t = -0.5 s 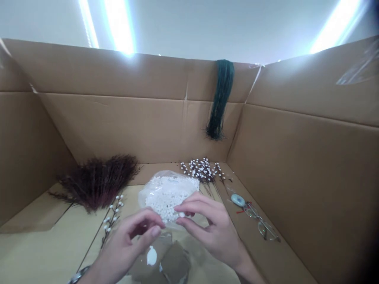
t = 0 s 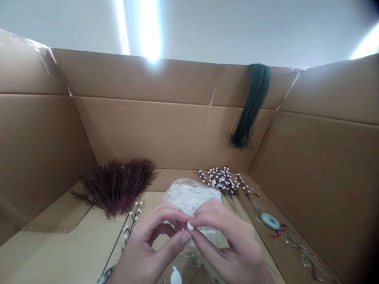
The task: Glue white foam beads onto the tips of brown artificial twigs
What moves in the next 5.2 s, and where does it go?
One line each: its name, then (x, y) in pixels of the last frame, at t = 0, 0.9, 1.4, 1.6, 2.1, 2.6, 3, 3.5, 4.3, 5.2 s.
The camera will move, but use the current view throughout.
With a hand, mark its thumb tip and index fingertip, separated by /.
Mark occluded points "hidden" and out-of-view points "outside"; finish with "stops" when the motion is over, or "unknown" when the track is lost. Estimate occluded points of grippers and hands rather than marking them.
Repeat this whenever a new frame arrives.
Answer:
white foam bead: (190, 226) (182, 216) (178, 211) (179, 211) (179, 212) (175, 217) (177, 212) (178, 211) (186, 213) (178, 211)
left hand: (188, 233)/(192, 226) (180, 207)/(179, 213) (178, 218)/(178, 212) (177, 217)/(179, 211) (177, 216)/(181, 208) (174, 213)/(171, 221) (176, 214)/(175, 215) (171, 194)/(177, 202) (163, 201)/(162, 221) (174, 216)/(177, 204)
right hand: (193, 230)/(189, 228) (181, 212)/(176, 205) (183, 217)/(175, 206) (181, 214)/(174, 208) (178, 213)/(174, 213) (173, 220)/(172, 223) (174, 215)/(173, 218) (176, 215)/(174, 215) (186, 205)/(186, 229) (177, 210)/(168, 218)

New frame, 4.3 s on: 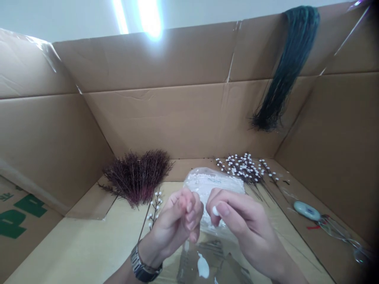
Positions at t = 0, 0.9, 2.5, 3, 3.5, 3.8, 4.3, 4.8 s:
white foam bead: (216, 211) (206, 210) hidden hidden (269, 263) (242, 243) (211, 220) (197, 225)
left hand: (187, 198)/(187, 219) (201, 213)/(205, 202) (172, 196)/(188, 220) (182, 204)/(185, 219) (187, 200)/(177, 243) (197, 225)/(204, 243) (178, 207)/(196, 222) (212, 250)/(215, 234)
right hand: (215, 202)/(217, 229) (205, 209)/(195, 218) unknown

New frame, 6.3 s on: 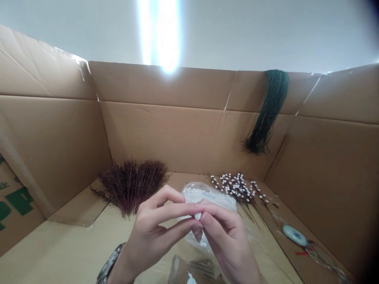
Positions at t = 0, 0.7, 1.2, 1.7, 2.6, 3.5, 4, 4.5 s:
white foam bead: (198, 215) (196, 218) (203, 220) (201, 236) (201, 201) (216, 234) (216, 217) hidden
left hand: (195, 222)/(203, 207) (191, 222)/(204, 211) (200, 224)/(212, 212) (202, 243)/(208, 233) (199, 202)/(202, 201) (216, 235)/(219, 224) (218, 222)/(214, 221) (143, 221)/(142, 223)
right hand: (200, 214)/(189, 224) (198, 216)/(192, 228) (205, 212)/(199, 231) (200, 236)/(197, 256) (204, 204)/(196, 212) (217, 232)/(209, 228) (242, 237)/(240, 235) (235, 216)/(237, 218)

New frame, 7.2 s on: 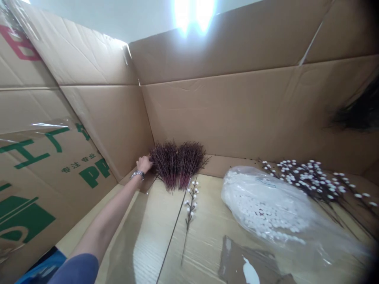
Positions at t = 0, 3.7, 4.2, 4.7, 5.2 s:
left hand: (154, 162)/(152, 159) (183, 214)/(172, 228) (185, 180)/(181, 182) (182, 168)/(178, 171) (196, 205)/(194, 199)

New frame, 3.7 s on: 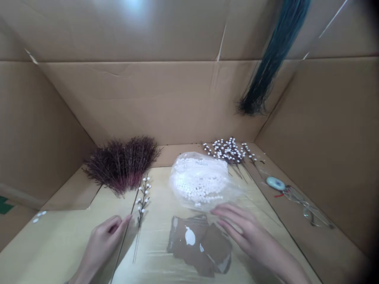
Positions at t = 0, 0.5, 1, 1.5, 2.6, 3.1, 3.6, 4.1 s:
small cardboard scrap: (216, 246) (216, 246) (216, 246) (216, 246) (223, 247) (226, 244) (202, 238) (209, 235)
left hand: (129, 220)/(119, 238) (132, 183)/(129, 186) (121, 174)/(120, 177) (135, 209)/(138, 201) (166, 229)/(170, 235) (167, 231)/(171, 232) stops
right hand: (222, 220)/(210, 216) (255, 212)/(252, 207) (253, 212)/(251, 209) (256, 211)/(249, 209) (224, 251)/(232, 231) (224, 242)/(234, 216) (204, 243)/(199, 219) (207, 236)/(209, 213)

